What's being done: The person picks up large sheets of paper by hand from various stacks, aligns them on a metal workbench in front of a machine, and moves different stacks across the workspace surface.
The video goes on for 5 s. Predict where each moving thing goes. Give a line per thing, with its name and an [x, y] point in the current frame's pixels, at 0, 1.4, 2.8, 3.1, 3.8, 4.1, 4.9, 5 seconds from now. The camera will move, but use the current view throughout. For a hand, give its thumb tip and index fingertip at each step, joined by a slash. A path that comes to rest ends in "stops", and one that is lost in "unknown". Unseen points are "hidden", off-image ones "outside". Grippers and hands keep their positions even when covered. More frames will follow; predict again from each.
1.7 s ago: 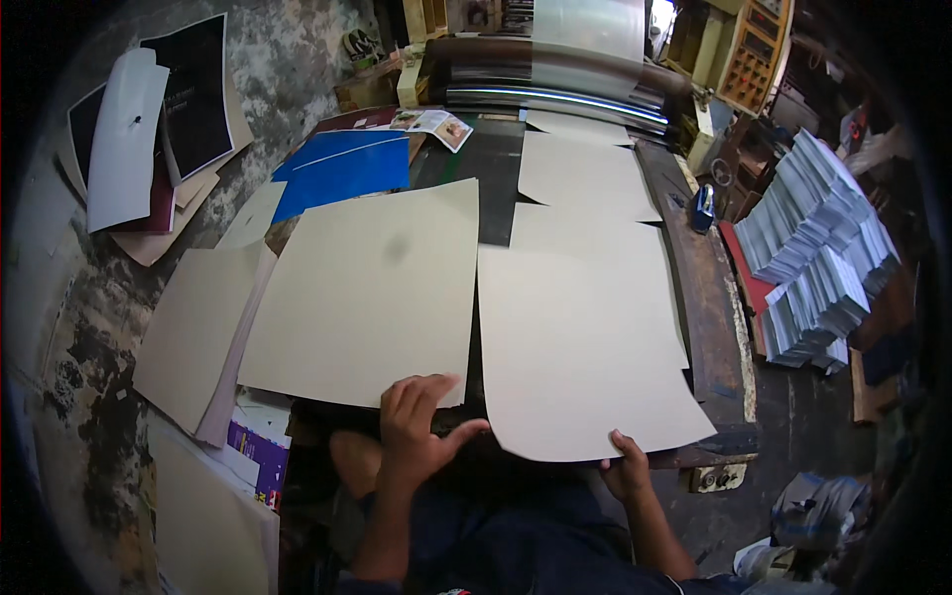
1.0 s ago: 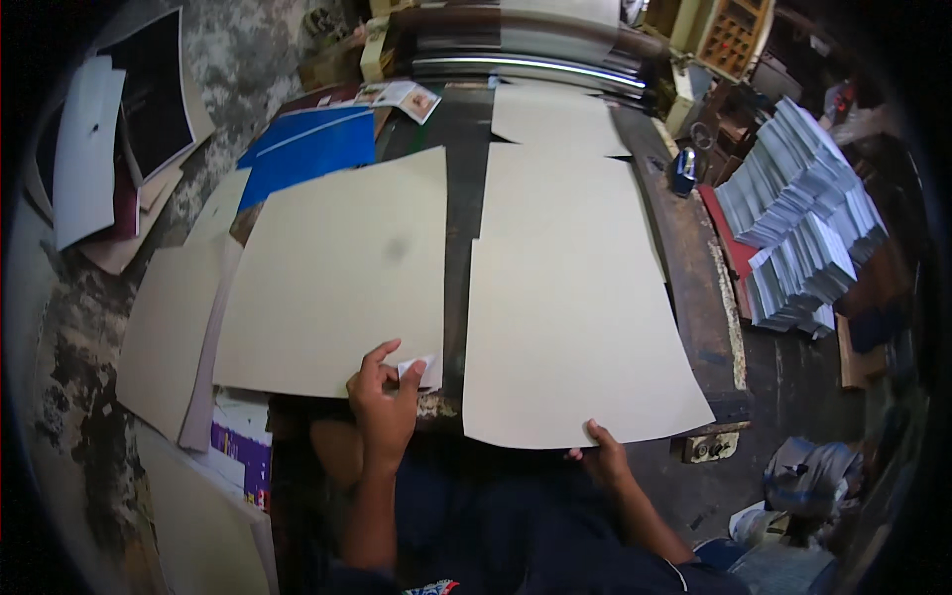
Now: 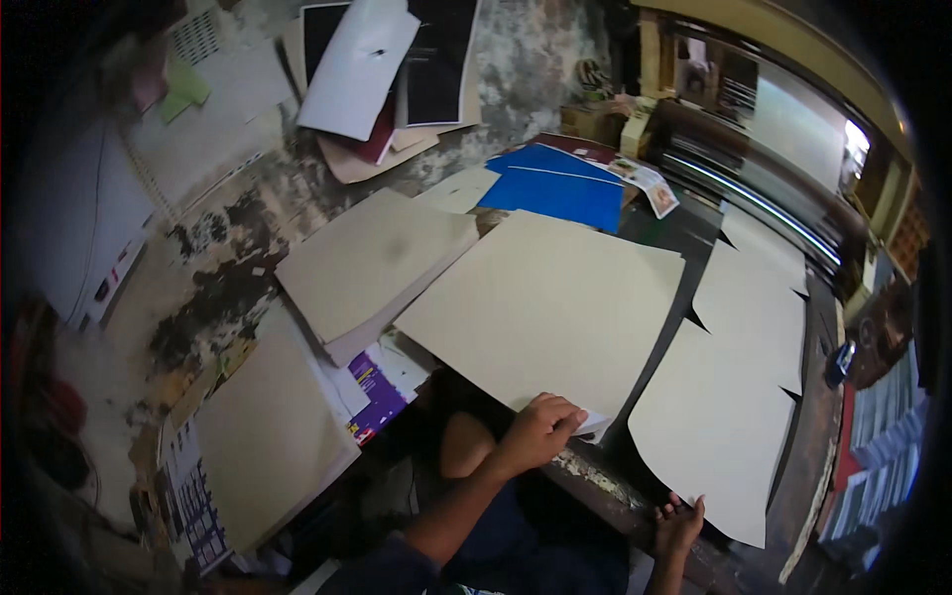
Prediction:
large cream paper sheet: [714, 431] [763, 265] stops
large cream paper sheet: [547, 315] [690, 479] [744, 419] [744, 419] [769, 330] [840, 279] stops
large cream paper sheet: hidden [550, 318] [550, 318] [550, 318] [550, 318] [561, 310] [718, 424] [727, 415]
right hand: [703, 496]/[685, 491] [652, 558]/[635, 557] unknown

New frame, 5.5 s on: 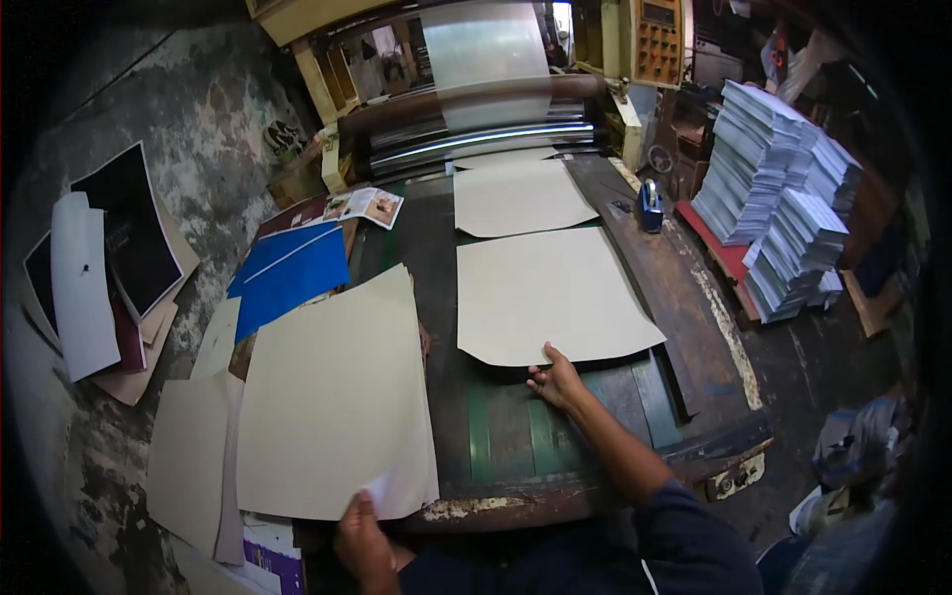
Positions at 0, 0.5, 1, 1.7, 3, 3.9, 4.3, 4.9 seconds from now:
large cream paper sheet: [550, 297] [547, 258] [547, 258] [547, 258] [547, 258] [547, 258] [547, 258] hidden
large cream paper sheet: [339, 402] [386, 385] [572, 408] [502, 228] stops
large cream paper sheet: hidden hidden [337, 407] [436, 392] [554, 420] [550, 342] [546, 308] [486, 234]
large cream paper sheet: hidden hidden hidden [282, 441] [282, 441] [282, 441] [315, 408] [540, 400]
left hand: [361, 491]/[370, 488] [429, 496]/[437, 490] [423, 518]/[409, 481] [452, 532]/[454, 535] [426, 489]/[422, 478] [406, 494]/[408, 483] [334, 494]/[356, 479] [446, 523]/[420, 479]
right hand: [547, 343]/[535, 354] [533, 345]/[501, 359] [560, 479]/[549, 486] [583, 418]/[546, 426] [604, 483]/[579, 495] [509, 338]/[514, 313] [564, 320]/[582, 302] [569, 475]/[557, 484]

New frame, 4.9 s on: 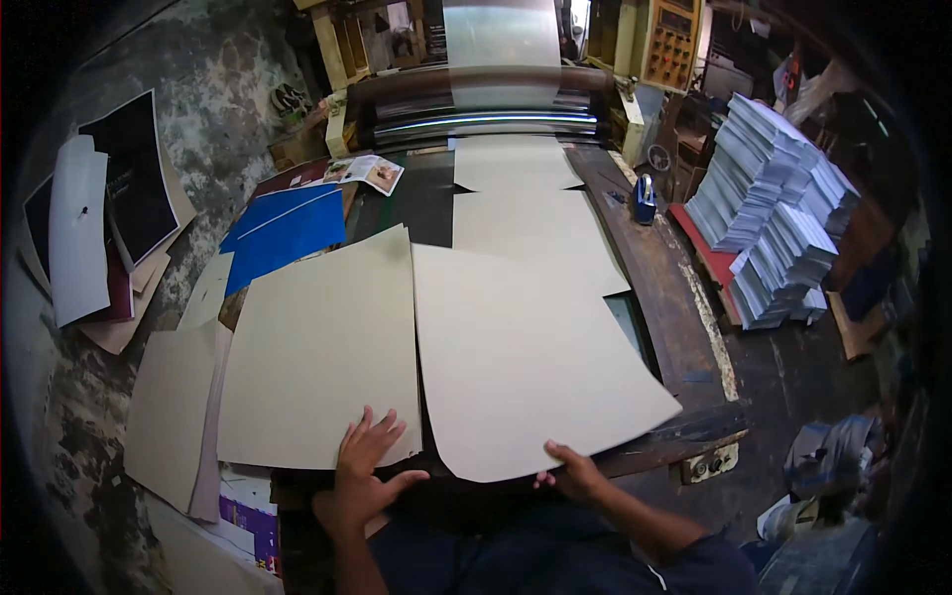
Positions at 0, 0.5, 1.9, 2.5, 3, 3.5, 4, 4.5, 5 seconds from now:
large cream paper sheet: [528, 357] [550, 363] [500, 174] stops
large cream paper sheet: [324, 357] [324, 357] [540, 404] [539, 403] [548, 343] [496, 252] stops
large cream paper sheet: hidden hidden [325, 365] [325, 365] [325, 361] [448, 352] [556, 418] [563, 412] [554, 417]
large cream paper sheet: hidden hidden hidden hidden hidden hidden [527, 523] [550, 408] [534, 177]
left hand: [428, 478]/[405, 432] [402, 460]/[391, 433] [401, 457]/[393, 438] [401, 462]/[394, 437] [386, 449]/[381, 435] [435, 490]/[443, 482] [455, 487]/[478, 474] stops
right hand: [548, 443]/[535, 451] [555, 428]/[532, 440] [569, 473]/[551, 483] [573, 472]/[549, 485] [567, 411]/[544, 417] [594, 402]/[556, 393] [609, 502]/[583, 494] [568, 487]/[549, 492] [582, 440]/[562, 442]

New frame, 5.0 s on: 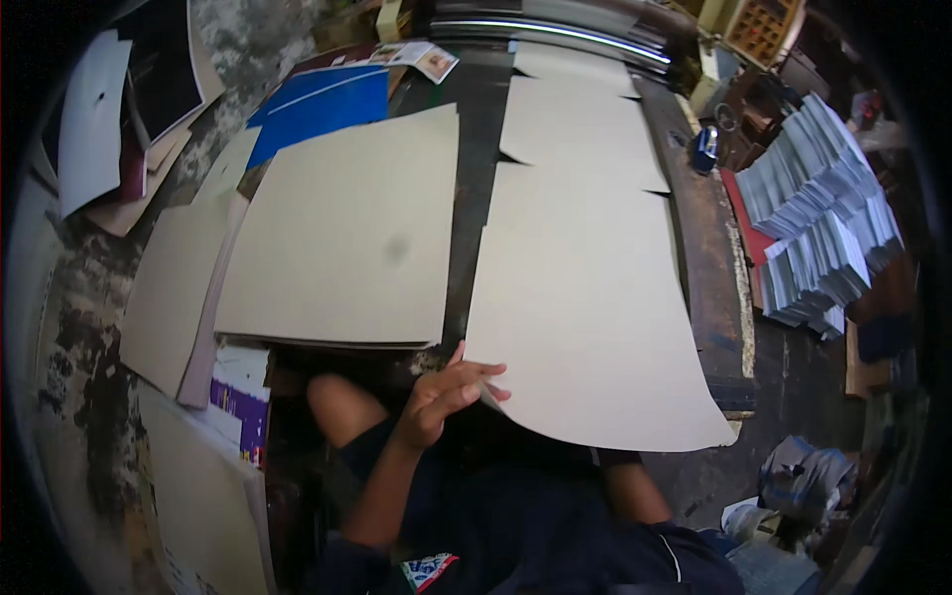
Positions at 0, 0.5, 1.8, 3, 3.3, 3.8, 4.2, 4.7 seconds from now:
large cream paper sheet: [588, 335] [568, 310] [596, 304] [626, 199] [627, 123] stops
large cream paper sheet: [350, 235] [350, 235] [346, 203] [345, 235] [344, 224] [556, 288] [571, 300] [574, 254]
left hand: [471, 388]/[499, 386] [464, 384]/[455, 364] [337, 265]/[323, 256] [345, 326]/[354, 326] [355, 332]/[359, 331] [427, 374]/[411, 325] [400, 335]/[399, 320] [388, 324]/[374, 305]
right hand: [603, 368]/[580, 366] [598, 438]/[575, 422] [579, 400]/[553, 407] [588, 262]/[565, 265] [584, 259]/[557, 263] [569, 368]/[552, 372] [561, 377]/[541, 383] [575, 311]/[551, 317]

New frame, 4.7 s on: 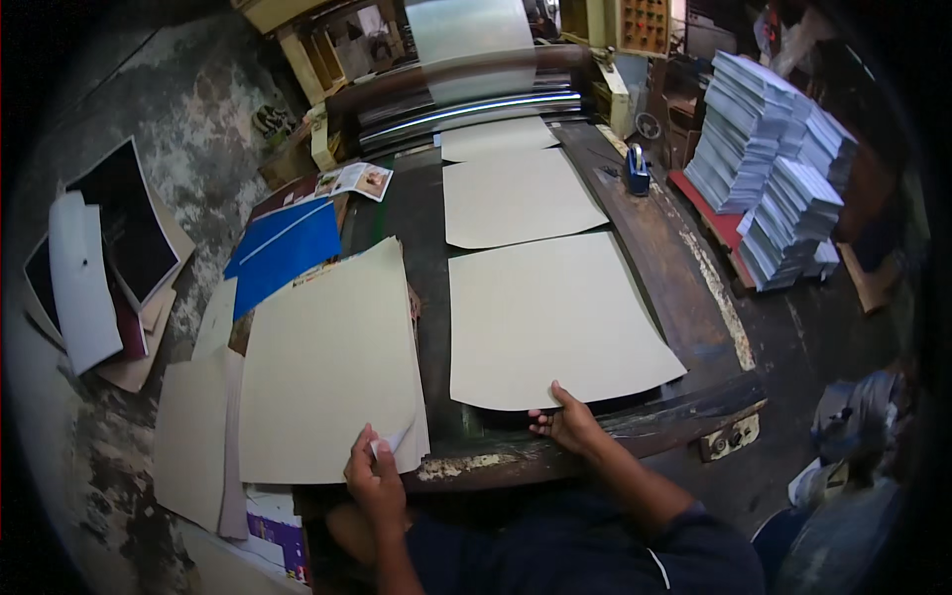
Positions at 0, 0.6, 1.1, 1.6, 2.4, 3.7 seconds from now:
large cream paper sheet: [553, 320] [543, 274] [521, 214] stops
large cream paper sheet: [330, 372] [332, 368] [476, 349] [558, 386] [546, 276] [526, 231]
large cream paper sheet: hidden hidden [284, 400] [284, 400] [348, 335] [538, 370]
left hand: [384, 443]/[369, 429] [361, 446]/[370, 439] [465, 498]/[455, 472] [416, 473]/[395, 432] [402, 480]/[384, 455] [439, 483]/[414, 439]
right hand: [557, 381]/[538, 392] [551, 335]/[534, 342] [543, 401]/[529, 398] [564, 458]/[550, 470] [560, 381]/[539, 396] [565, 425]/[554, 432]

